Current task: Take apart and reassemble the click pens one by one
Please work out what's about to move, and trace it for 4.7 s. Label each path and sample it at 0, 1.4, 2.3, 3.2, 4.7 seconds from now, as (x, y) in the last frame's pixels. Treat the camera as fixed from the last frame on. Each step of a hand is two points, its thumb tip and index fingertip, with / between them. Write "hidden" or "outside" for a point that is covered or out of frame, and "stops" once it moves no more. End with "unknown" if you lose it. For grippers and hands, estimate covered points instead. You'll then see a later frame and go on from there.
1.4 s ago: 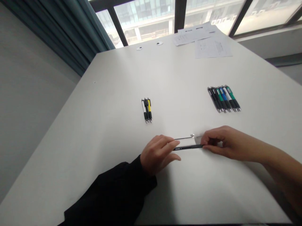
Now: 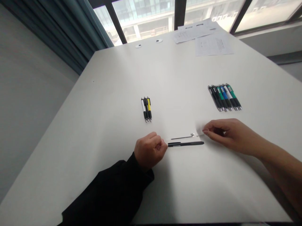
black click pen: (185, 144) (155, 137) (153, 135) (155, 135) (163, 143)
thin ink refill: (182, 137) (182, 141) (180, 149) (186, 136) (182, 144)
left hand: (161, 139)/(155, 151) (158, 139)/(159, 136) (162, 137)/(163, 133) (165, 137)/(166, 132) (172, 148)/(175, 141)
right hand: (204, 134)/(206, 136) (191, 144)/(186, 140) (185, 147)/(188, 151) (190, 139)/(190, 141) (190, 149)/(186, 140)

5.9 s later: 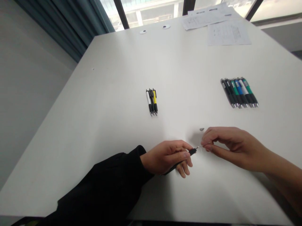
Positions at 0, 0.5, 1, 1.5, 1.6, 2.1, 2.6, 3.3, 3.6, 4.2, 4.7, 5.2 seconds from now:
black click pen: (181, 161) (181, 162) (182, 162) (182, 162) (181, 161) (182, 161) (183, 161) (182, 162) (183, 161) (183, 161) (192, 134) (191, 145)
silver pen tip cone: (202, 129) (202, 129) (202, 129) (201, 141) (202, 145) (200, 152) (199, 153) (197, 153) (198, 153) hidden hidden hidden
left hand: (195, 154)/(195, 156) (196, 156)/(196, 157) (196, 157)/(195, 157) (195, 155)/(194, 155) (195, 156)/(194, 155) (196, 156)/(196, 159) (197, 156)/(196, 161) (197, 157)/(196, 161) (196, 157)/(195, 161) (198, 161)/(195, 159) (180, 139)/(177, 134) (192, 122)/(190, 113)
right hand: (207, 148)/(207, 151) (203, 153)/(201, 155) (200, 157)/(200, 148) (203, 144)/(200, 143) (203, 149)/(201, 148) (200, 156)/(199, 156) (199, 157)/(205, 160) (199, 156)/(204, 159) (199, 157)/(200, 159) (197, 157)/(206, 163) (208, 129)/(220, 149) (191, 162)/(187, 164)

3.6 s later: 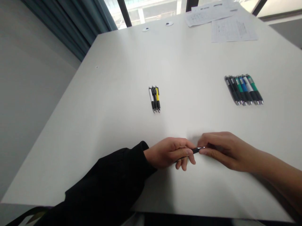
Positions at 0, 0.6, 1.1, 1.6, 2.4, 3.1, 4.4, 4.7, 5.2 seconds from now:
black click pen: (185, 156) (186, 156) (195, 130) (194, 140) (197, 141) (188, 125) (228, 88) stops
left hand: (199, 152)/(198, 156) (201, 156)/(197, 155) (183, 134)/(180, 131) (195, 117)/(193, 109) (197, 130)/(196, 112) (186, 115)/(174, 106) (167, 112)/(165, 114) (163, 111)/(158, 106) (160, 110)/(157, 110)
right hand: (202, 152)/(203, 154) (200, 152)/(209, 159) (211, 125)/(223, 145) (194, 157)/(190, 159) (196, 148)/(195, 156) (195, 143)/(202, 150) (229, 103)/(233, 111) (226, 104)/(230, 115) (220, 108)/(227, 119)

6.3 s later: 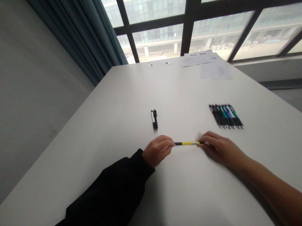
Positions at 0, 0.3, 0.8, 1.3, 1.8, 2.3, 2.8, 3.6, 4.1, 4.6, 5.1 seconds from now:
left hand: (172, 146)/(175, 147) (164, 147)/(163, 142) (164, 143)/(164, 142) (164, 142)/(163, 144) (164, 142)/(164, 148) (164, 143)/(163, 153) (164, 142)/(161, 157) (165, 143)/(164, 146) (166, 144)/(164, 142) (166, 145)/(164, 143) (165, 141)/(162, 144)
right hand: (201, 145)/(199, 144) (201, 150)/(200, 147) (204, 145)/(201, 144) (204, 142)/(203, 145) (203, 141)/(205, 148) (203, 142)/(210, 154) (203, 143)/(212, 156) (202, 142)/(205, 149) (202, 144)/(202, 145) (202, 146)/(202, 147) (201, 145)/(202, 149)

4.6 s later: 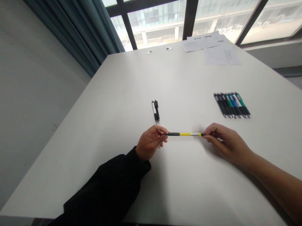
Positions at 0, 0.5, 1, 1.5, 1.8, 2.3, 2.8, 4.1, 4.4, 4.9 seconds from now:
yellow click pen: (185, 134) (184, 133) (183, 137) (181, 140) (182, 142) (178, 144) (178, 144) (175, 142) stops
silver pen tip cone: hidden hidden (191, 119) (193, 129) (194, 134) (196, 142) (196, 142) (200, 140) (204, 133) (199, 132)
left hand: (169, 136)/(166, 134) (167, 132)/(164, 135) (188, 141)/(189, 139) (186, 143)/(184, 139) (188, 145)/(183, 143) (184, 145)/(180, 147) (183, 145)/(179, 147) (181, 143)/(179, 143) stops
right hand: (206, 136)/(205, 137) (206, 135)/(206, 139) (195, 158)/(199, 160) (198, 140)/(200, 149) (197, 142)/(202, 150) (198, 143)/(198, 147) (196, 146)/(194, 142) (200, 144)/(201, 143) (205, 136)/(204, 135) (201, 146)/(195, 140)

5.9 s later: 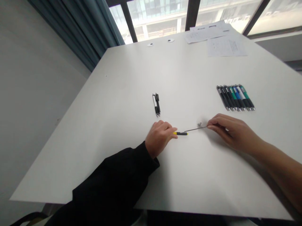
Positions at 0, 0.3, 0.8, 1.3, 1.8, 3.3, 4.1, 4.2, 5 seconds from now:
yellow click pen: (172, 133) (173, 134) (174, 136) (174, 136) (174, 136) (167, 125) (167, 126) (167, 126) (178, 135)
thin ink refill: (196, 129) (192, 131) (179, 129) (180, 129) (181, 129) (196, 131) (198, 127) (198, 126) (197, 137)
left hand: (176, 136)/(177, 130) (181, 137)/(180, 134) (167, 126)/(168, 126) (168, 128)/(169, 127) (157, 119)/(160, 125) (169, 126)/(171, 125) (170, 127)/(171, 126) (171, 127)/(172, 127) (186, 138)/(184, 136)
right hand: (209, 128)/(208, 129) (207, 130)/(204, 132) (209, 130)/(207, 130) (207, 130)/(204, 130) (218, 121)/(218, 122) (205, 133)/(204, 135) (213, 128)/(210, 130) (212, 129)/(209, 129) (198, 139)/(196, 135)

